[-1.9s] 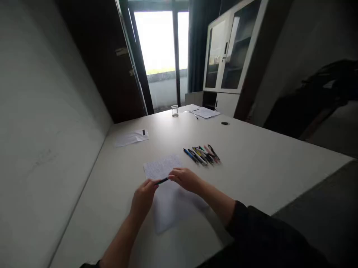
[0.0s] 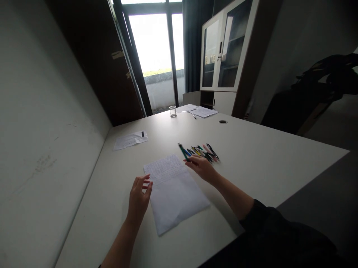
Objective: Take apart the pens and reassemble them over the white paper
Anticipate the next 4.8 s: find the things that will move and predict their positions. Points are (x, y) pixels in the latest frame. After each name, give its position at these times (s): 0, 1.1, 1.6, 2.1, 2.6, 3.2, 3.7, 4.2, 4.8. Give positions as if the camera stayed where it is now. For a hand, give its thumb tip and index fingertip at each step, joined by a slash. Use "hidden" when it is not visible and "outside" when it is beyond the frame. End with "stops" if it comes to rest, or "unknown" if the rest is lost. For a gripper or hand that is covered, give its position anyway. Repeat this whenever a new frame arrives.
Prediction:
green and black retractable pen: (183, 153) (204, 155) (205, 155) (204, 156) (206, 154) (209, 153) (196, 162) (190, 163) (190, 163)
left hand: (150, 183)/(151, 177) (154, 186)/(158, 185) (154, 186)/(158, 185) (154, 187)/(158, 185) (153, 187)/(156, 181) (155, 188)/(155, 181) (160, 193)/(157, 181) stops
right hand: (186, 164)/(184, 162) (201, 153)/(209, 143) (204, 152)/(209, 143) (203, 153)/(207, 143) (203, 152)/(211, 141) (199, 155)/(203, 155) (186, 163)/(183, 167) (183, 165)/(187, 171) (184, 166)/(187, 171)

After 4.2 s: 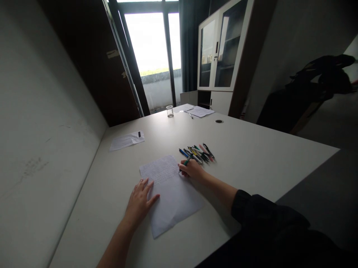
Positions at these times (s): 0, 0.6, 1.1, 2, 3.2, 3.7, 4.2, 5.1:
green and black retractable pen: (186, 164) (186, 163) (186, 163) (196, 155) (197, 148) (196, 153) stops
left hand: (156, 194)/(153, 183) (157, 194)/(153, 183) (156, 194)/(153, 183) (157, 194)/(154, 183) (156, 196)/(153, 182) (154, 203)/(153, 189) (171, 213)/(166, 190) (172, 215)/(166, 188)
right hand: (179, 165)/(183, 171) (180, 166)/(183, 172) (181, 165)/(183, 171) (190, 158)/(197, 142) (198, 150)/(198, 142) (196, 157)/(193, 152) (180, 207)/(169, 185) (178, 213)/(167, 188)

